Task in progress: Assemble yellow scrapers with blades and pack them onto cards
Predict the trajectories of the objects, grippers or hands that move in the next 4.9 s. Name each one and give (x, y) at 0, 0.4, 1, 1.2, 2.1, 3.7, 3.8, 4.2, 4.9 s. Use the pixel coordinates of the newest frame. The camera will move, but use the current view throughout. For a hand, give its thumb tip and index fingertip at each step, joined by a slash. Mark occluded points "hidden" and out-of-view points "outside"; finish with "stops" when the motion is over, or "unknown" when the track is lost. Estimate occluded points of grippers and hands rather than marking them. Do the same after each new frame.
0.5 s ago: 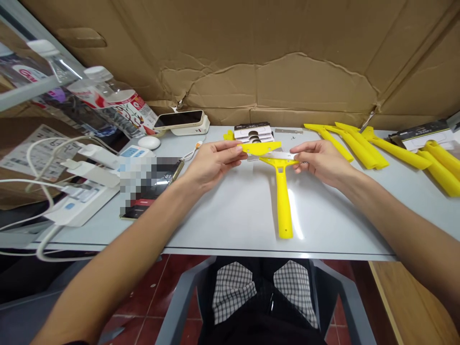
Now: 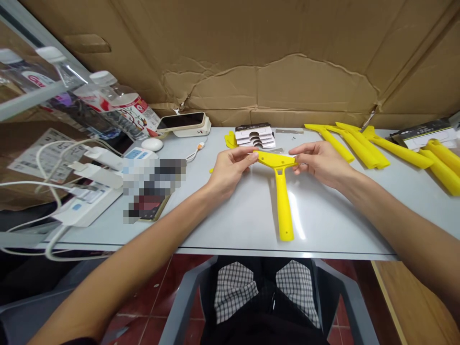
yellow scraper handle with blade: (282, 192) (282, 194) (280, 196) (279, 198) (278, 202) (282, 205) (290, 208) stops
yellow blade cover plate: (275, 159) (278, 160) (277, 163) (276, 164) (273, 169) (276, 171) (281, 175) stops
left hand: (261, 154)/(260, 150) (264, 159)/(262, 157) (261, 162)/(258, 155) (260, 162)/(256, 153) (260, 166)/(262, 170) (261, 168)/(264, 173) (267, 170)/(269, 177) stops
right hand: (291, 161)/(289, 154) (289, 161)/(288, 157) (290, 161)/(285, 156) (287, 156)/(287, 157) (290, 150)/(296, 153) (305, 163)/(306, 166) (295, 164)/(293, 169) (277, 172)/(275, 178) (286, 171)/(272, 175)

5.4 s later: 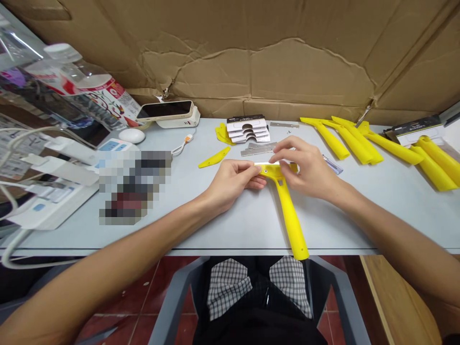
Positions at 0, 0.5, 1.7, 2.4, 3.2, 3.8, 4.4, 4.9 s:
yellow scraper handle with blade: (286, 205) (280, 194) (279, 194) (266, 187) (251, 189) (240, 182) (242, 188) (242, 187)
yellow blade cover plate: (274, 172) (270, 158) (271, 158) (271, 152) (269, 160) (261, 150) (264, 158) (262, 157)
left hand: (263, 167)/(268, 174) (253, 159)/(256, 165) (257, 155)/(258, 158) (271, 168)/(262, 148) (276, 176)/(274, 160) (259, 173)/(251, 171) (270, 173)/(255, 183) (269, 174)/(255, 182)
right hand: (285, 164)/(271, 167) (311, 145)/(308, 147) (278, 156)/(283, 158) (279, 153)/(286, 156) (268, 152)/(278, 159) (308, 142)/(311, 147) (310, 152)/(306, 155) (309, 161)/(304, 163)

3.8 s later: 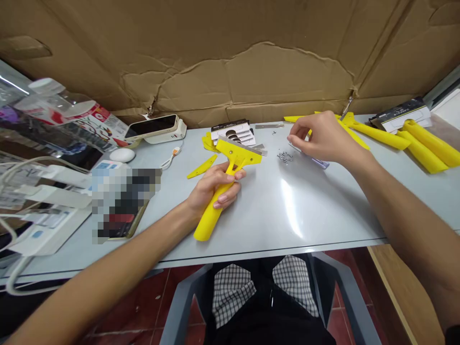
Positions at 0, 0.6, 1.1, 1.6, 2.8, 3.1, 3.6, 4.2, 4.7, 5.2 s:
yellow scraper handle with blade: (221, 189) (225, 194) (224, 193) (223, 196) (227, 201) (228, 202) (228, 201) (226, 199) stops
yellow blade cover plate: (239, 154) (243, 162) (242, 161) (241, 163) (241, 165) (242, 166) (241, 165) (239, 162) (237, 161) (233, 160)
small screwdriver with clear handle: (316, 160) (316, 160) (316, 160) (316, 160) (316, 160) (316, 160) (316, 160) (314, 158) (313, 156) (298, 146)
small metal screw: hidden hidden hidden hidden (258, 170) (258, 172) (254, 167) (251, 165) (249, 163) (246, 162)
left hand: (238, 177)/(233, 176) (250, 176)/(238, 187) (249, 177)/(238, 186) (249, 181)/(236, 189) (255, 187)/(243, 189) (257, 191)/(243, 191) (251, 185)/(241, 187) (253, 185)/(238, 186) (249, 181)/(234, 184) (246, 178)/(233, 183)
right hand: (289, 141)/(292, 145) (294, 150)/(291, 153) (296, 158)/(291, 161) (291, 158)/(291, 160) (260, 171)/(261, 175) (254, 174)/(264, 171) (247, 173)/(260, 163) (254, 160)/(261, 153) (304, 156)/(306, 148) (298, 152)/(292, 149)

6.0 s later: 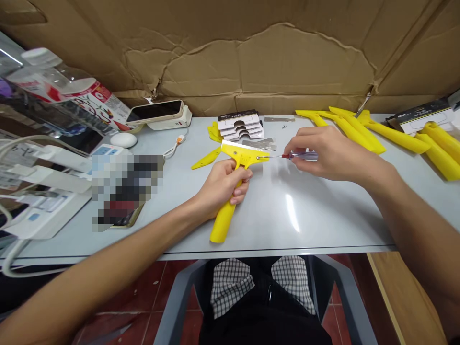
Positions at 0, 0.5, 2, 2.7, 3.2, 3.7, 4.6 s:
right hand: (292, 160)/(285, 161) (292, 157)/(285, 161) (284, 162)/(277, 169) (289, 156)/(283, 160) (291, 159)/(287, 154) (293, 149)/(296, 153) (297, 153)/(293, 143)

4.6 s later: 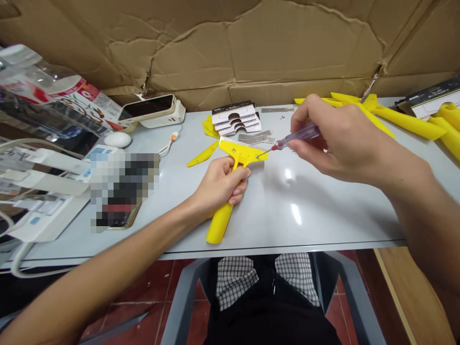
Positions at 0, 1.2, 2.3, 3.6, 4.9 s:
right hand: (295, 145)/(290, 134) (293, 146)/(290, 144) (296, 148)/(289, 138) (296, 149)/(288, 141) (292, 151)/(287, 142)

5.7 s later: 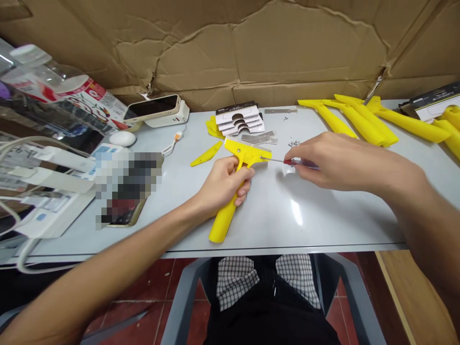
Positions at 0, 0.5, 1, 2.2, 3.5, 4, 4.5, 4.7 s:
yellow scraper handle with blade: (232, 192) (230, 190) (229, 192) (241, 190) (239, 192) (253, 189) (256, 190) (257, 192)
small screwdriver with clear handle: (299, 163) (325, 138) (324, 141) (322, 140) hidden hidden hidden hidden
left hand: (257, 174)/(247, 176) (256, 172)/(243, 178) (257, 174)/(244, 181) (255, 154)/(256, 163) (249, 167)/(255, 164) (257, 164)/(259, 164) (262, 164)/(266, 169) (264, 166)/(266, 176)
right hand: (298, 166)/(288, 168) (322, 145)/(320, 140) (320, 145)/(321, 140) (310, 146)/(316, 141) unknown

